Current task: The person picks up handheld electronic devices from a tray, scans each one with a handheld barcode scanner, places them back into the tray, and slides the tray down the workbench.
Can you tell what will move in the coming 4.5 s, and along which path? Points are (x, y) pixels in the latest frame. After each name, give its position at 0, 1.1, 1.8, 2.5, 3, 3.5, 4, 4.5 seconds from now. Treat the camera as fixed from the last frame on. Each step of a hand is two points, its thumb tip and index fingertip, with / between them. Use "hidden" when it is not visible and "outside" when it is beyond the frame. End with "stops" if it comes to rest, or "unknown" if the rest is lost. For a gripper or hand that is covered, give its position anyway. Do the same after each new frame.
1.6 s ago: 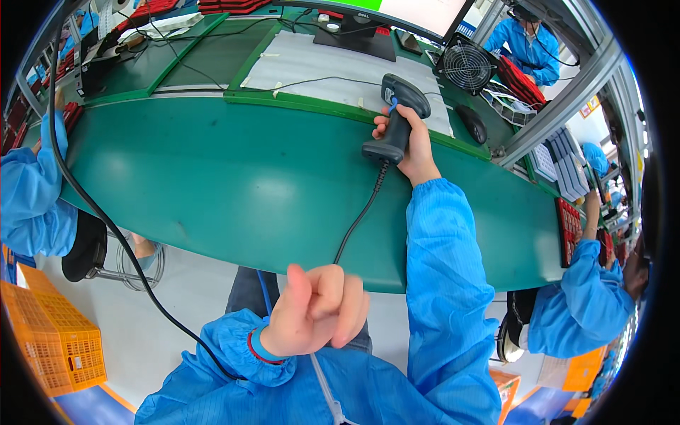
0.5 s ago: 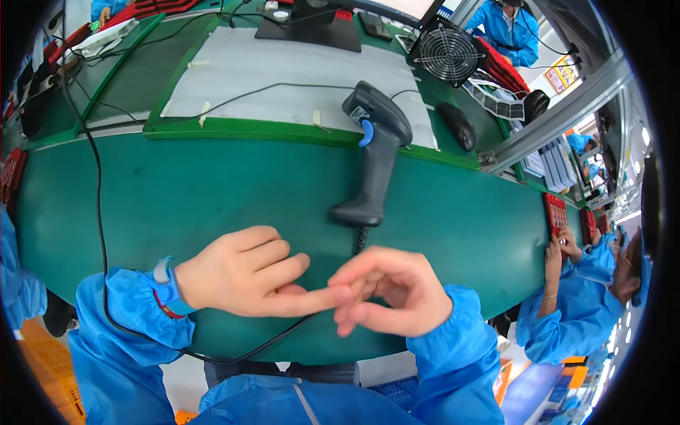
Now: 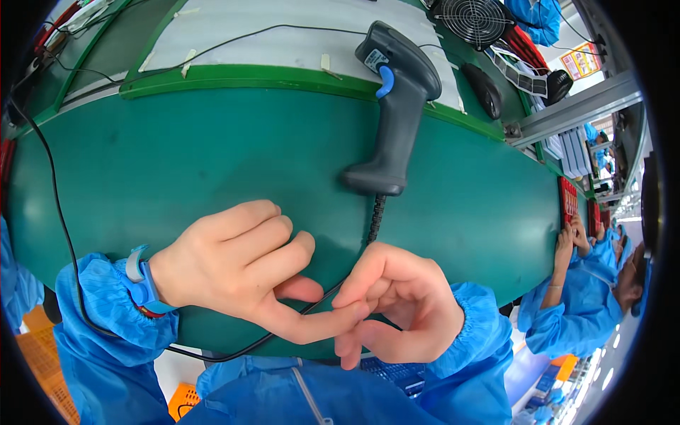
left hand: (313, 283)/(338, 312) (311, 279)/(298, 259) (309, 279)/(298, 261) (308, 277)/(298, 260) (312, 280)/(298, 262) (309, 281)/(293, 259) (310, 283)/(292, 261) (307, 276)/(315, 276)
right hand: (357, 343)/(341, 309) (353, 318)/(341, 296) (352, 317)/(346, 296) (351, 315)/(346, 294) (348, 317)/(344, 298) (352, 310)/(347, 294) (350, 316)/(347, 298) (364, 315)/(356, 295)

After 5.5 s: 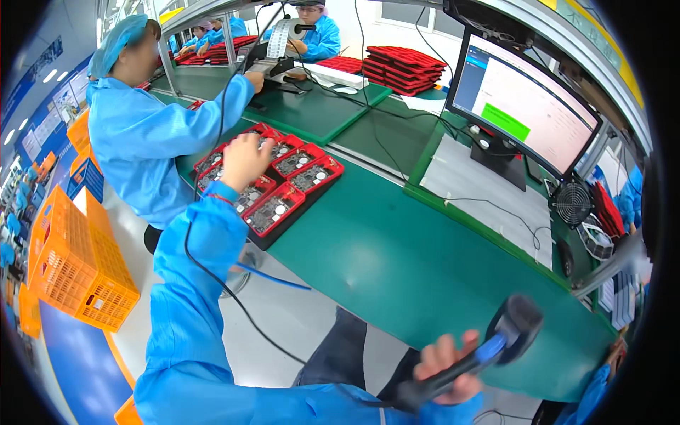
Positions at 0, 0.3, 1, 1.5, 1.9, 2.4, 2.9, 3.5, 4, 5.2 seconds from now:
dark gray barcode scanner: (483, 353) (396, 348) (431, 332) (463, 349) (468, 370) (530, 391) (540, 403) (527, 371) (535, 376) (501, 358)
black tray of red devices: (271, 183) (279, 183) (308, 203) (367, 246) (375, 269) (474, 312) (475, 303) stops
red handheld electronic device: hidden (254, 135) (278, 153) (320, 185) (317, 206) (443, 254) (443, 244) (443, 235) (472, 254) (497, 286)
red handheld electronic device: hidden (266, 143) (301, 161) (358, 207) (364, 233) (482, 282) (485, 272) (492, 269) stops
red handheld electronic device: (279, 151) (282, 150) (325, 169) (390, 213) (400, 239) (505, 290) (506, 281) stops
red handheld electronic device: (295, 161) (301, 160) (350, 181) (419, 225) (431, 250) (520, 299) (520, 292) stops
red handheld electronic device: (314, 175) (319, 174) (377, 195) (452, 245) (465, 270) (537, 312) (534, 306) stops
red handheld electronic device: hidden hidden (244, 182) (300, 238) (301, 271) (425, 320) (434, 304) stops
red handheld electronic device: hidden hidden (257, 198) (322, 260) (327, 292) (447, 343) (450, 326) (447, 331) stops
red handheld electronic device: (250, 195) (247, 175) (282, 206) (362, 262) (371, 292) (478, 340) (480, 325) stops
left hand: (275, 143)/(261, 143) (242, 130)/(229, 137) (276, 148)/(264, 159) (316, 202)/(309, 190) (315, 231)/(311, 213) (442, 274)/(449, 253) (458, 267)/(465, 231) (470, 265)/(479, 239) (512, 281)/(520, 256) (532, 300)/(508, 284)
right hand: (462, 379)/(473, 326) (381, 369)/(378, 319) (404, 353)/(422, 320) (446, 365)/(458, 336) (448, 388)/(462, 363) (514, 400)/(528, 381) (521, 424)/(533, 393) (510, 383)/(527, 368) (522, 392)/(528, 375) (480, 382)/(504, 363)

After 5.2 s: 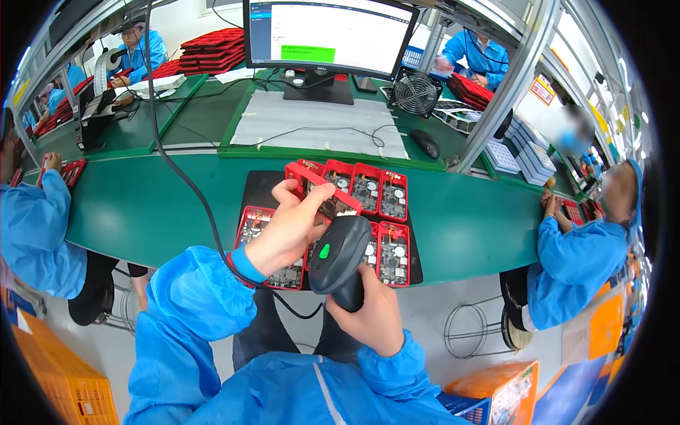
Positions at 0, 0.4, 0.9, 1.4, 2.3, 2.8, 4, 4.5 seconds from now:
dark gray barcode scanner: (341, 262) (336, 256) (373, 276) (401, 268) (424, 258) (376, 270) (428, 276) (448, 283)
red handheld electronic device: (324, 191) (320, 189) (267, 179) stops
red handheld electronic device: (309, 173) (309, 173) (309, 173) (320, 175) (363, 205) (340, 180) (304, 180) (304, 180)
red handheld electronic device: (338, 178) (338, 178) (338, 178) (338, 178) (338, 178) (338, 178) (344, 182) (392, 165)
left hand: (330, 184)/(307, 181) (329, 182)/(303, 179) (289, 184)/(283, 158) (320, 202)/(318, 160) (367, 198)/(379, 182) (346, 163)/(323, 158) (351, 203)/(338, 165) (379, 189)/(390, 150)
right hand: (329, 298)/(351, 267) (327, 290)/(349, 264) (360, 313)/(375, 282) (388, 302)/(395, 270) (423, 266)/(403, 254) (355, 309)/(370, 273) (409, 304)/(406, 276) (439, 305)/(427, 273)

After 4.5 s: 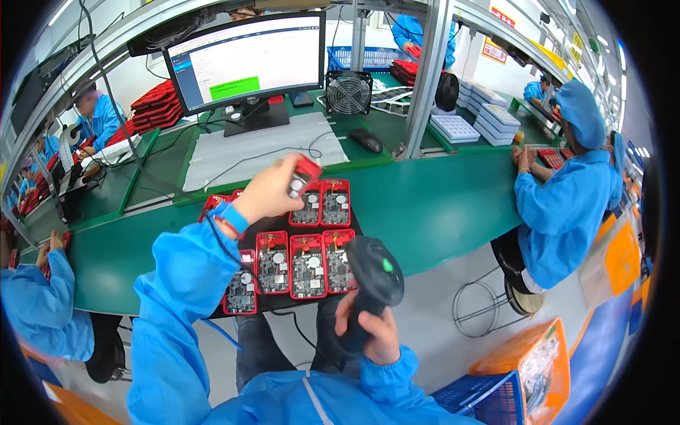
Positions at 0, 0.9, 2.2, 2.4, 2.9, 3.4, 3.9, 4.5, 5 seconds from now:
dark gray barcode scanner: (371, 287) (344, 276) (360, 287) (375, 277) (386, 279) (390, 262) (336, 279) (354, 273) (396, 267)
red handheld electronic device: (301, 176) (283, 245) (271, 202) stops
red handheld electronic device: (306, 206) (306, 206) (306, 206) (307, 198) (329, 181) (331, 225) (319, 198) (311, 199) (297, 203)
left hand: (295, 202)/(296, 161) (277, 250)/(299, 219) (290, 204)/(276, 176) (315, 221)/(301, 174) (330, 200)/(322, 161) (335, 227)/(351, 207) (324, 186)/(303, 180) (325, 203)/(309, 184) (353, 211)/(342, 179)
right hand: (359, 313)/(350, 279) (346, 285)/(330, 283) (337, 316)/(346, 294) (353, 305)/(356, 291) (385, 306)/(367, 273) (397, 271)/(373, 266) (326, 319)/(338, 281) (335, 312)/(343, 283) (401, 284)/(381, 258)

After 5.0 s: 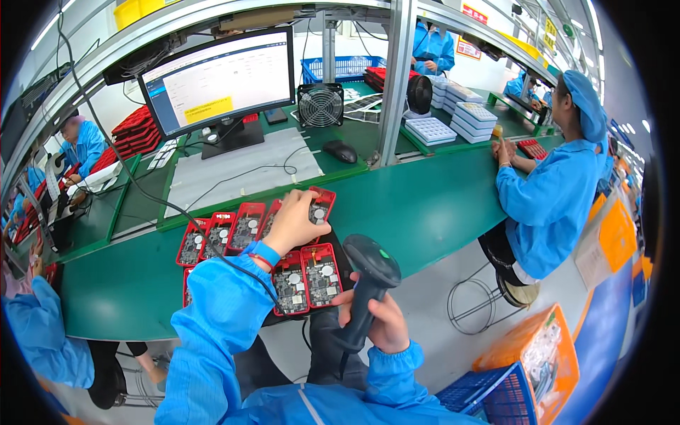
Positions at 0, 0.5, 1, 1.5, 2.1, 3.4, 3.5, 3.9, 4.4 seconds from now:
dark gray barcode scanner: (369, 282) (375, 267) (322, 283) (316, 308) (251, 334) (241, 340) (244, 334) (245, 325) (217, 350)
red handheld electronic device: (318, 209) (323, 237) (305, 222) (305, 218) (285, 234) stops
red handheld electronic device: (185, 291) (185, 291) (185, 291) (185, 291) (176, 301) (178, 283) (185, 295) (195, 310) (191, 292)
left hand: (327, 227)/(314, 196) (321, 238)/(335, 211) (315, 213)/(289, 209) (323, 228)/(308, 201) (200, 336)/(174, 286) (169, 279)/(174, 265) (172, 289)/(185, 269) (179, 306)/(192, 278) (175, 293)/(172, 287)
right hand: (374, 299)/(354, 274) (379, 267)/(364, 266) (311, 317)/(331, 286) (301, 343)/(317, 314) (240, 366)/(238, 352) (244, 383)/(228, 346) (252, 371)/(233, 342) (253, 365)/(233, 337) (222, 382)/(228, 348)

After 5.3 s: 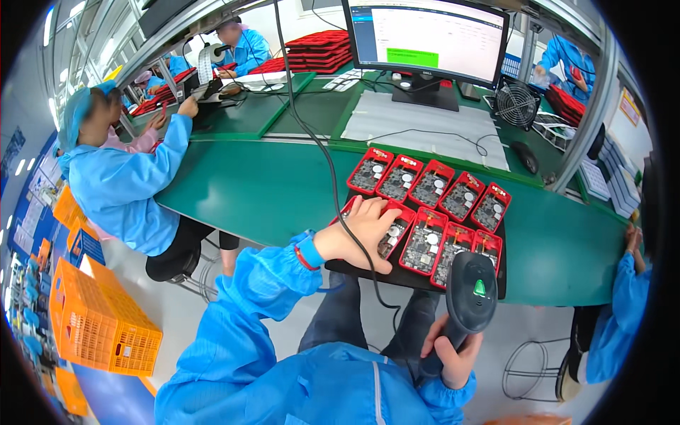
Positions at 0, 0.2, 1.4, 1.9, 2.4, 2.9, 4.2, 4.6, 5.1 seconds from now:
dark gray barcode scanner: (467, 303) (472, 305) (478, 283) (420, 285) (432, 307) (470, 301) (491, 293) (439, 282) (470, 294)
red handheld electronic device: (389, 229) (395, 223) (431, 239) (430, 209) (402, 223) hidden hidden (401, 224) (401, 224)
red handheld electronic device: (424, 241) (424, 241) (424, 241) (424, 241) (424, 241) (430, 240) (462, 222) (459, 221) (432, 236)
left hand: (388, 261)/(396, 210) (405, 241)/(404, 200) (435, 231)/(449, 218) (437, 203)/(404, 188) (412, 245)/(410, 208) (418, 273)/(430, 215) (463, 211)/(454, 197) (461, 211)/(431, 197) (440, 247)/(438, 216)
right hand: (434, 339)/(446, 312) (445, 342)/(451, 309) (480, 298)/(461, 285) (400, 319)/(424, 291) (404, 347)/(422, 316) (437, 338)/(452, 315) (468, 327)/(472, 290) (421, 316)/(447, 289) (444, 328)/(458, 303)

